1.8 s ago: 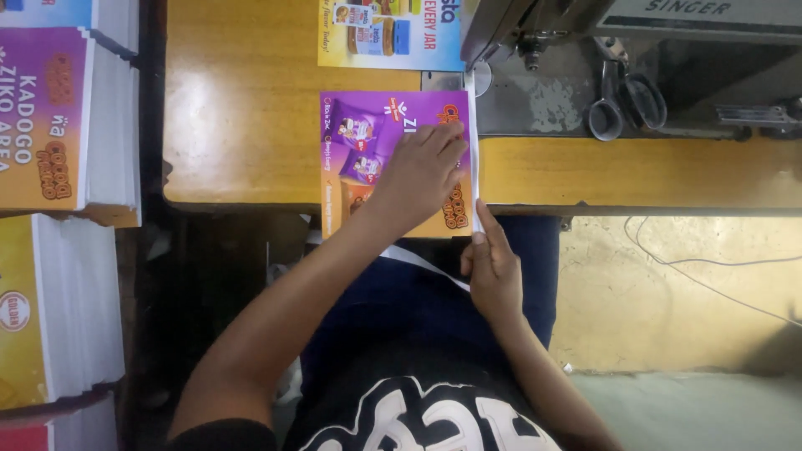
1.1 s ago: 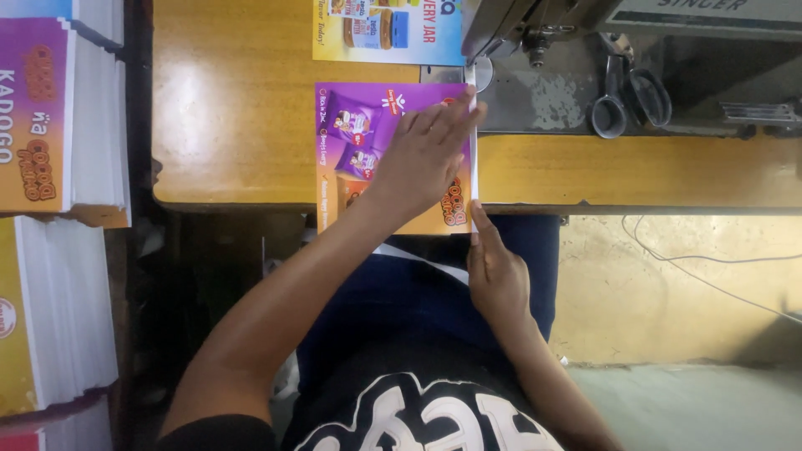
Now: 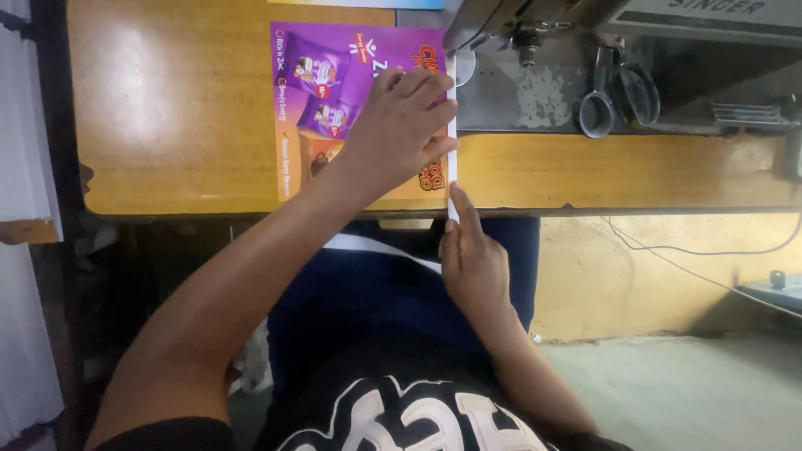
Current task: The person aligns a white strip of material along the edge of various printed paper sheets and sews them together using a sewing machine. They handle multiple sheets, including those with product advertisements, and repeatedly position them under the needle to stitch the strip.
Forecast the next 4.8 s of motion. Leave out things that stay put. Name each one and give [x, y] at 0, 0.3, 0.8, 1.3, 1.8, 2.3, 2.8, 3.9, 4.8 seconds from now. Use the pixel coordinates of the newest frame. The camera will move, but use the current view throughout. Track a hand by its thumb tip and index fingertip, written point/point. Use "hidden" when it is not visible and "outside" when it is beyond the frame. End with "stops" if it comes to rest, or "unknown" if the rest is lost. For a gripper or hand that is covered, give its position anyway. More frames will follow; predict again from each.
purple and orange printed sheet: [363, 115] [358, 109] [354, 77] [354, 35] [346, 10] [349, 34] [350, 26] stops
long white strip: [452, 188] [452, 210] [451, 181] [452, 141] [448, 102] [460, 179] [450, 182] [453, 195] [438, 186]
left hand: [455, 147]/[447, 114] [464, 193]/[450, 151] [446, 164]/[446, 149] [420, 120]/[446, 121] [421, 77]/[437, 77] [433, 121]/[458, 107] [463, 143]/[452, 117] [456, 177]/[456, 133] outside
right hand: [452, 229]/[455, 188] [456, 239]/[452, 202] [454, 210]/[447, 176] [458, 156]/[450, 124] [457, 116]/[445, 85] [461, 199]/[461, 148] [452, 242]/[452, 199] [456, 243]/[458, 204] [441, 250]/[445, 208]

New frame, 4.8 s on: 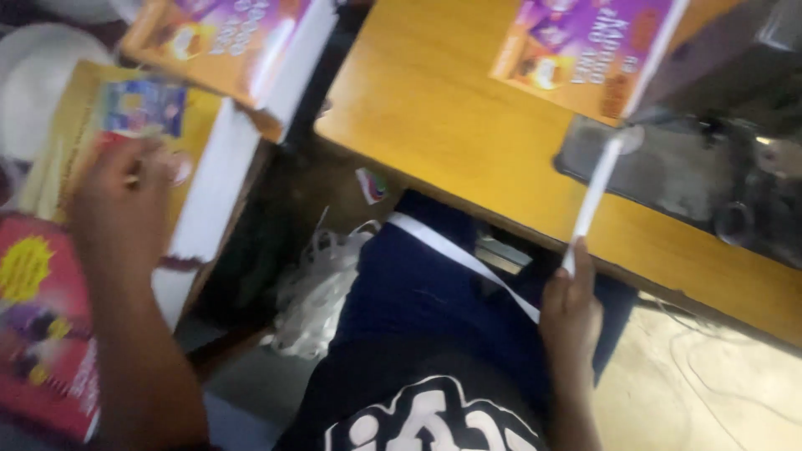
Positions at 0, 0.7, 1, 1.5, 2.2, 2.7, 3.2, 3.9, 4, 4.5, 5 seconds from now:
yellow biscuit advertisement sheet: [135, 153] [527, 177] [535, 183] [537, 177] [537, 174] [539, 169] [552, 139] [558, 128] [557, 126] [566, 107] [578, 80]
long white strip: [584, 220] [587, 270] [597, 232] [588, 245] [590, 232] [586, 239] [595, 218] [583, 251] [583, 251] [595, 220] [606, 189]
left hand: [170, 162]/[160, 145] [584, 230]/[579, 224] [592, 227]/[583, 215] [591, 219]/[600, 190] [591, 207]/[619, 185] [602, 225]/[608, 183] [612, 196]/[614, 160] [596, 229]/[603, 199] [594, 228]/[604, 199] [582, 207]/[595, 203] [587, 164]/[607, 168]
right hand: [564, 273]/[578, 243] [575, 272]/[586, 242] [592, 273]/[591, 246] [585, 274]/[592, 246] [571, 278]/[587, 245] [572, 277]/[588, 246] [582, 260]/[596, 227] [578, 280]/[586, 243] [582, 278]/[590, 239] [592, 246]/[594, 214] [612, 204]/[609, 179]

